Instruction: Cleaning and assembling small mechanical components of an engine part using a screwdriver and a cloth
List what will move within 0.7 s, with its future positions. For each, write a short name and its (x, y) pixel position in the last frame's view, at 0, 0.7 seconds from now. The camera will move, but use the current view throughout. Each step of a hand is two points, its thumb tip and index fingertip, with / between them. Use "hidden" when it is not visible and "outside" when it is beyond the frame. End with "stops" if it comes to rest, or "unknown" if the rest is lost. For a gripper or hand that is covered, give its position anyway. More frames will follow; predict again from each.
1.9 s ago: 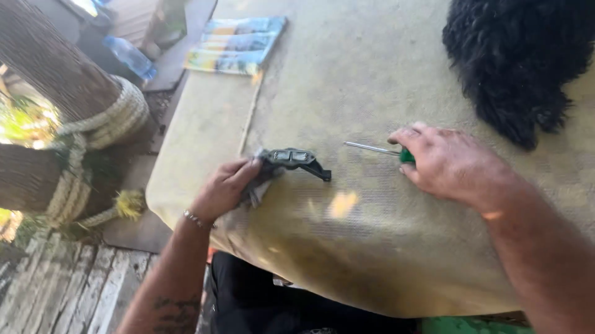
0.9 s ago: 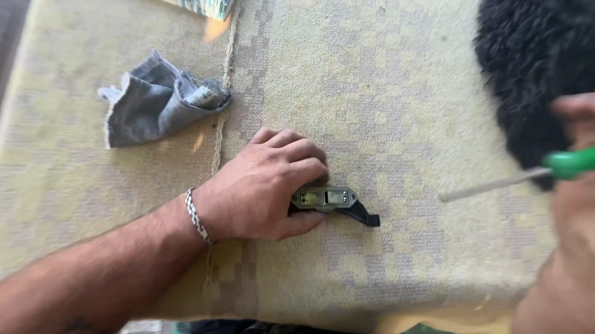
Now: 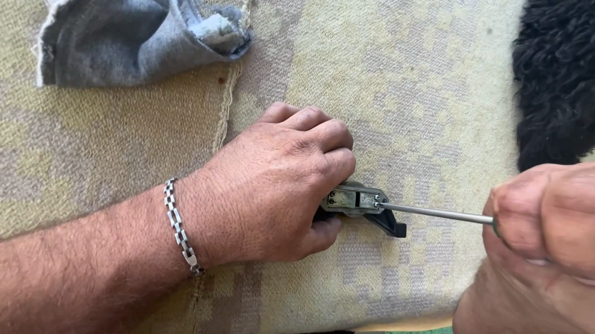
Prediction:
right hand: (547, 252)/outside (555, 206)/(523, 254)

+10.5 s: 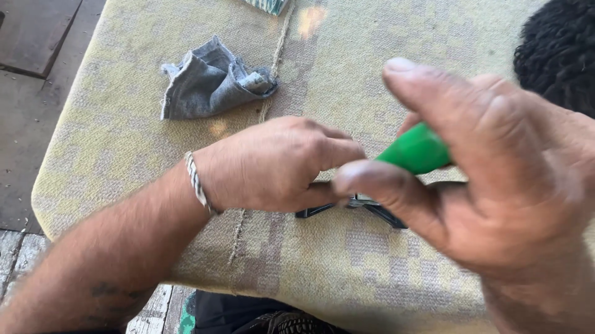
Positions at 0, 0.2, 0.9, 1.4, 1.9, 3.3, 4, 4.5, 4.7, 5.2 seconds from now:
green-handled screwdriver: hidden (356, 167) (384, 164) (403, 155) (409, 151) (414, 159) (409, 144) (416, 148) (418, 149) (385, 175)
left hand: (353, 195)/(340, 184) (338, 220)/(323, 181) (363, 197)/(358, 192) (363, 209)/(372, 192) (370, 216)/(360, 185) (373, 207)/(360, 190) (367, 196)/(366, 181) (366, 196)/(362, 183) (366, 199)/(376, 187) (344, 224)/(336, 189)

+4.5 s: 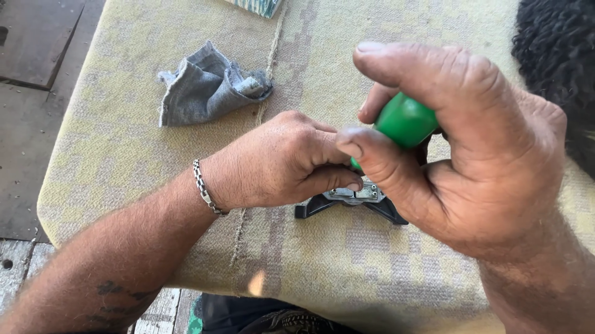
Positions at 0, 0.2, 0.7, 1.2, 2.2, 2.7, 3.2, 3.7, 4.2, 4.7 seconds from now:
green-handled screwdriver: (395, 128) (397, 129) (367, 155) (384, 148) (378, 107) (390, 114) (379, 108) (384, 112) (408, 102) (397, 102)
left hand: (360, 185)/(357, 172) (361, 188)/(370, 176) (342, 216)/(334, 181) (354, 195)/(359, 176) (358, 183)/(340, 175) (366, 200)/(336, 163) (357, 191)/(359, 163) (358, 180)/(322, 178) (333, 204)/(329, 175) (341, 198)/(334, 187)
right hand: (415, 121)/(399, 119) (440, 101)/(412, 118) (447, 101)/(400, 144) (438, 77)/(382, 125) (339, 119)/(364, 38) (333, 119)/(361, 49) (333, 120)/(368, 42) (326, 124)/(368, 34) (362, 100)/(403, 29) (372, 121)/(369, 66)

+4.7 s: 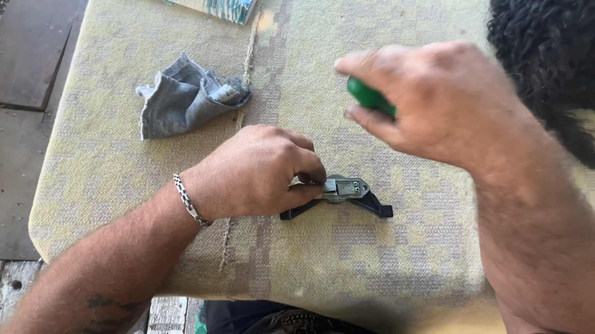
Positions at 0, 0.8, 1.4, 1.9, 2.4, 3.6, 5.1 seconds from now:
small metal plate with black reed: (328, 186) (311, 137) (310, 119) (303, 119) stops
small silver metal plate: (349, 187) (349, 187) (349, 187) (349, 187) (349, 187) (359, 146) (350, 131)
left hand: (323, 196)/(317, 185) (306, 139)/(310, 143) (311, 129)/(314, 127) (301, 123)/(291, 127) (301, 131)/(287, 125) (299, 133)/(293, 103) (311, 160)/(288, 145)
right hand: (346, 117)/(337, 63) (329, 156)/(312, 128) (320, 125)/(323, 120) (314, 120)/(317, 112) (377, 186)/(362, 170) (369, 150)/(365, 144) (367, 216)/(340, 189)

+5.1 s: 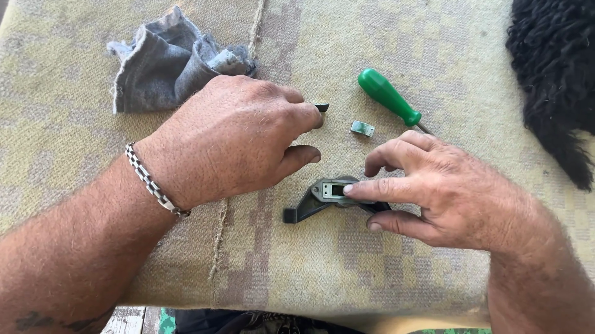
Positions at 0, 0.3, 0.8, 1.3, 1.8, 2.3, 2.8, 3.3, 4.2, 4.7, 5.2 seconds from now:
grey cloth rag: (172, 63) (172, 63) (172, 63) (172, 63) (172, 63) (172, 63) (172, 63) (172, 63) (212, 38) (32, 56) outside
thin black reed petal: (364, 194) (364, 194) (364, 194) (364, 194) (372, 192) (399, 192) (384, 188) (369, 164) (405, 136) (429, 121) (414, 158)
left hand: (317, 158)/(291, 138) (315, 159)/(291, 138) (314, 162)/(292, 138) (311, 160)/(290, 140) (311, 164)/(294, 137) (319, 160)/(318, 128) (380, 192)/(362, 179) (361, 171)/(353, 165) (204, 46)/(199, 40) outside outside
right hand: (374, 225)/(347, 193) (372, 221)/(356, 194) (342, 227)/(344, 193) (331, 228)/(350, 196) (360, 233)/(384, 196) (403, 206)/(416, 196) (386, 197)/(403, 176) (377, 168)/(371, 156) (413, 144)/(410, 133) (433, 130)/(432, 117) (423, 169)/(425, 154)

